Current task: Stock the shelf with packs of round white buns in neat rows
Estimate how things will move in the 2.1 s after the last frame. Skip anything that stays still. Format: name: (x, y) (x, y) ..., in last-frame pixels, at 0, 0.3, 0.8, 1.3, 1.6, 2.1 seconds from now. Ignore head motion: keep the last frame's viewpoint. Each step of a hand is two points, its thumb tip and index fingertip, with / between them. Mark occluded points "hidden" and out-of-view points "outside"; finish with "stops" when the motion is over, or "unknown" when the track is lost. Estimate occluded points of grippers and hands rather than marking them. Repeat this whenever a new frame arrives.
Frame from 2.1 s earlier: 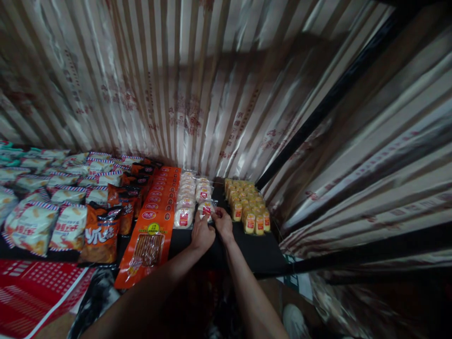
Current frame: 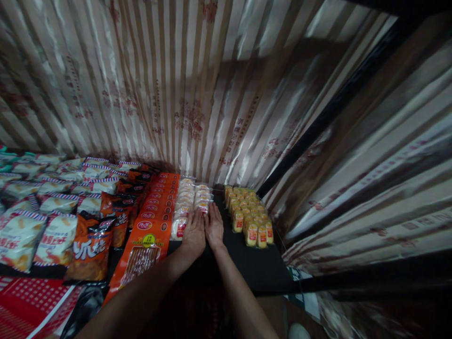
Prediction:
left hand: (203, 232)/(204, 216) (203, 233)/(206, 217) (204, 232)/(204, 216) (203, 231)/(203, 216) (205, 231)/(205, 216) (207, 253)/(211, 240)

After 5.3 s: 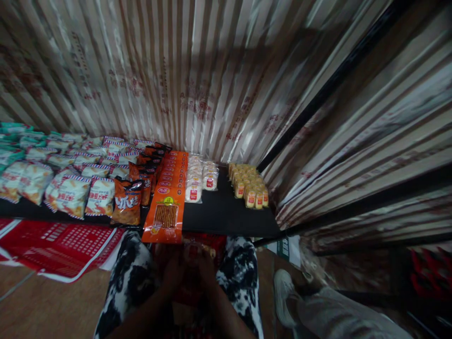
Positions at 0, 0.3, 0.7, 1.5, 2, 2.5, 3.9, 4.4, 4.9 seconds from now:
white bun pack with red label: (192, 251) (196, 251) (199, 251) (205, 246) (209, 243) (215, 225) (216, 198) (216, 191) (214, 187)
left hand: (183, 260)/(184, 257) (188, 257)/(188, 249) (193, 257)/(190, 246) (205, 260)/(215, 252) (209, 246)/(211, 234) (204, 229)/(206, 219) (209, 206)/(210, 197) (211, 200)/(210, 189) (212, 197)/(209, 186)
right hand: (197, 249)/(195, 249) (200, 254)/(200, 250) (201, 258)/(201, 256) (210, 265)/(210, 241) (210, 253)/(211, 235) (216, 228)/(218, 225) (221, 201)/(222, 197) (220, 195)/(224, 189) (219, 192)/(222, 187)

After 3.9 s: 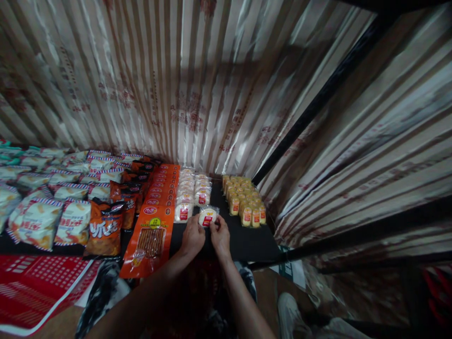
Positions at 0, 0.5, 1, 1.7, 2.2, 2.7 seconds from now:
white bun pack with red label: (208, 218) (207, 208) (205, 204) stops
left hand: (199, 227)/(201, 215) (202, 220)/(201, 206) (203, 216)/(200, 203) (206, 215)/(203, 205) stops
right hand: (213, 221)/(214, 215) (212, 213)/(217, 205) (211, 210)/(214, 203) (209, 210)/(213, 201) (207, 215)/(209, 202) (205, 213)/(207, 201)

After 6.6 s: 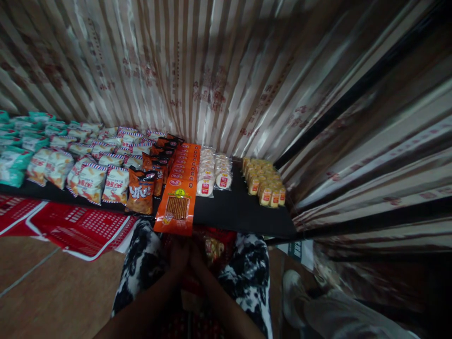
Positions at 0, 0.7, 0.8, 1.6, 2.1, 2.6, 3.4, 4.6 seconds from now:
white bun pack with red label: hidden hidden hidden (217, 243) (219, 233) (223, 225) (220, 225) (224, 208)
left hand: (185, 243)/(186, 238) (193, 246)/(193, 241) (196, 245)/(196, 241) (210, 249)/(213, 240) (209, 244)/(215, 236) (213, 234)/(206, 222) (212, 225)/(206, 205) (215, 224)/(219, 208)
right hand: (188, 238)/(181, 241) (200, 254)/(194, 243) (201, 253)/(197, 242) (220, 248)/(218, 244) (227, 238)/(223, 234) (230, 232)/(229, 228) (225, 227)/(229, 213) (231, 210)/(232, 208)

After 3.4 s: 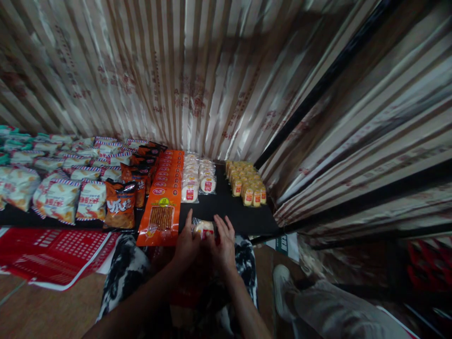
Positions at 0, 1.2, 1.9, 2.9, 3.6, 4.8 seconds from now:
white bun pack with red label: (205, 231) (208, 213) (210, 199) (208, 191) stops
left hand: (198, 232)/(190, 211) (201, 229)/(204, 213) (210, 219)/(212, 205) (211, 210)/(210, 199) stops
right hand: (210, 232)/(213, 218) (215, 214)/(216, 212) (218, 200)/(218, 199) (215, 192)/(215, 191) (214, 193)/(216, 188) (216, 194)/(219, 186)

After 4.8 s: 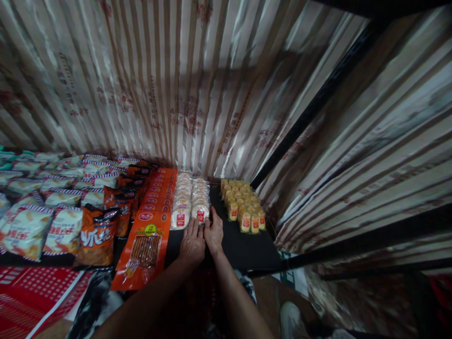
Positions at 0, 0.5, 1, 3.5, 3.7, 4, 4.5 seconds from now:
left hand: (202, 238)/(203, 226) (203, 242)/(205, 227) (205, 261)/(208, 246) unknown
right hand: (209, 219)/(212, 208) (211, 223)/(208, 209) (213, 241)/(209, 229) unknown

